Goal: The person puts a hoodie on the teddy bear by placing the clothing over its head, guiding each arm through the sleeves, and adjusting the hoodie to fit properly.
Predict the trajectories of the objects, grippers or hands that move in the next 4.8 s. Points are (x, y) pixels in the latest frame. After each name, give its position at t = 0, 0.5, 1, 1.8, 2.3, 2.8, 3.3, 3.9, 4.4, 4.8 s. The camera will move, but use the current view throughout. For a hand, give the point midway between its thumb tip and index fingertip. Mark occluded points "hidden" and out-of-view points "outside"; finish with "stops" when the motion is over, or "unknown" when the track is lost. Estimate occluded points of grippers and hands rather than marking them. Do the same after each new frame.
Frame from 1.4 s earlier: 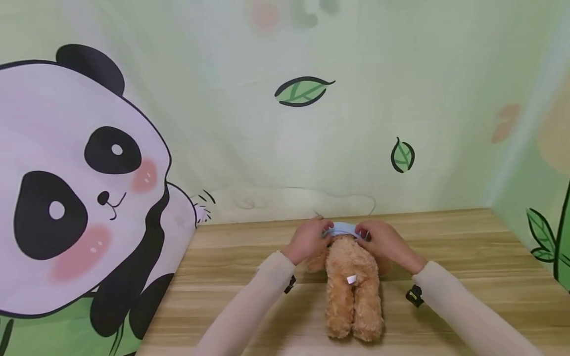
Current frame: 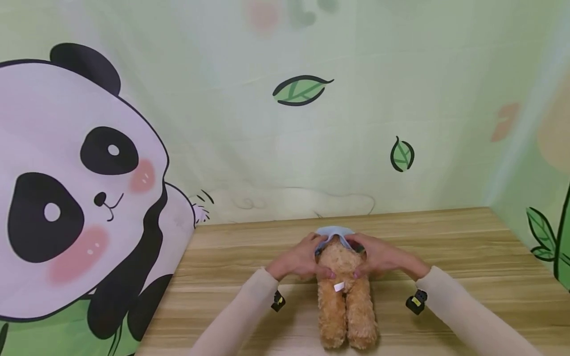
light blue toy hoodie: (336, 233) (334, 240) (335, 243) (335, 244) (334, 245) (333, 248) (335, 254) (334, 254) (333, 244) (334, 242)
left hand: (325, 248) (323, 261) (322, 263) (325, 263) (324, 261) (325, 266) (324, 273) (320, 278) (320, 261) (322, 257)
right hand: (340, 250) (338, 260) (342, 263) (337, 262) (338, 261) (340, 265) (341, 269) (340, 276) (335, 259) (336, 256)

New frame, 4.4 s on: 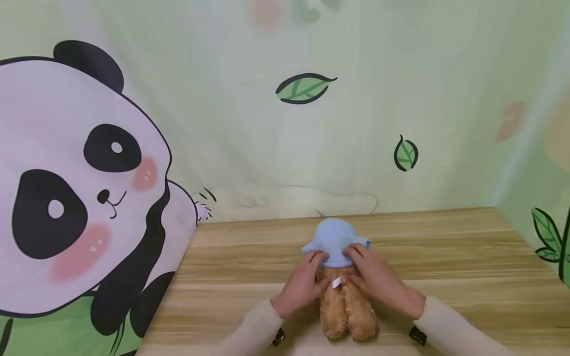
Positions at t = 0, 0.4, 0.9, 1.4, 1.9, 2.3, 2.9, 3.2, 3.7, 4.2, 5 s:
left hand: (323, 260) (324, 256) (323, 261) (322, 263) (325, 267) (321, 263) (321, 227) (325, 222) (323, 227) (322, 231) (322, 233)
right hand: (337, 258) (338, 255) (342, 259) (340, 261) (343, 266) (343, 262) (336, 227) (336, 222) (333, 226) (333, 230) (331, 231)

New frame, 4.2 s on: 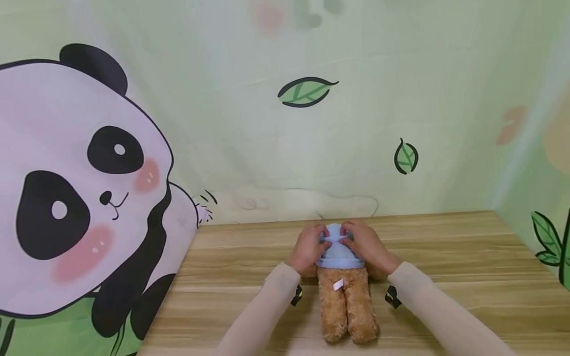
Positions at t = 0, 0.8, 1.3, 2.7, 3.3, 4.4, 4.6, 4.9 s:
left hand: (323, 234) (323, 235) (323, 232) (323, 239) (322, 240) (329, 268) (329, 266) (329, 272)
right hand: (334, 233) (332, 233) (332, 230) (335, 235) (337, 239) (343, 268) (343, 267) (345, 273)

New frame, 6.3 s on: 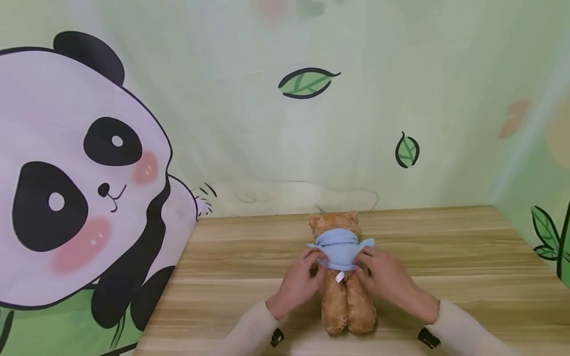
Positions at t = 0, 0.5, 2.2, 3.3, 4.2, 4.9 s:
brown teddy bear: (343, 274) (344, 273) (340, 264) (345, 263) (345, 262) (347, 268)
left hand: (320, 255) (312, 242) (326, 249) (329, 246) (328, 252) (328, 254)
right hand: (345, 259) (336, 244) (346, 247) (345, 242) (345, 249) (349, 251)

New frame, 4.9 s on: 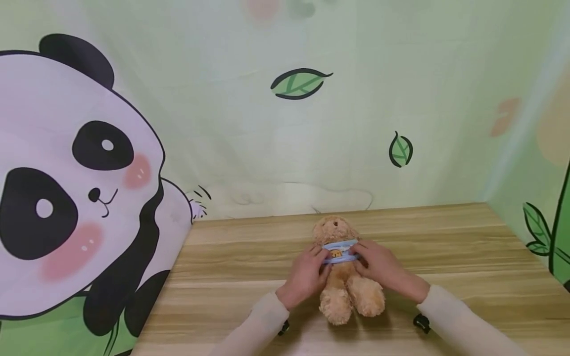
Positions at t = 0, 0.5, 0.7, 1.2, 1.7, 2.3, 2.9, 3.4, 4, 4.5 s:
light blue toy hoodie: (339, 251) (348, 248) (351, 248) (349, 247) (351, 248) (348, 248) (348, 249) (346, 248) (346, 250) (355, 250)
left hand: (324, 255) (338, 251) (342, 252) (343, 254) (343, 254) (340, 249) stops
right hand: (344, 251) (355, 250) (354, 251) (348, 254) (350, 252) (348, 251) (351, 249) (343, 249) (346, 246) (363, 240)

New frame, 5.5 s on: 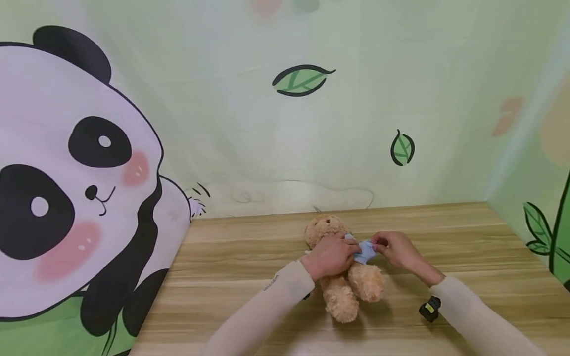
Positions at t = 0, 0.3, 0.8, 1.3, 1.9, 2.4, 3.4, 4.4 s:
light blue toy hoodie: (362, 251) (361, 253) (359, 256) (352, 251) (331, 249) (334, 250) (332, 252) (331, 255)
left hand: (350, 247) (350, 247) (346, 252) (335, 242) (296, 254) (313, 254) (315, 254) (315, 249)
right hand: (362, 241) (363, 243) (367, 241) (355, 237) (333, 252) (334, 253) (333, 255) (327, 262)

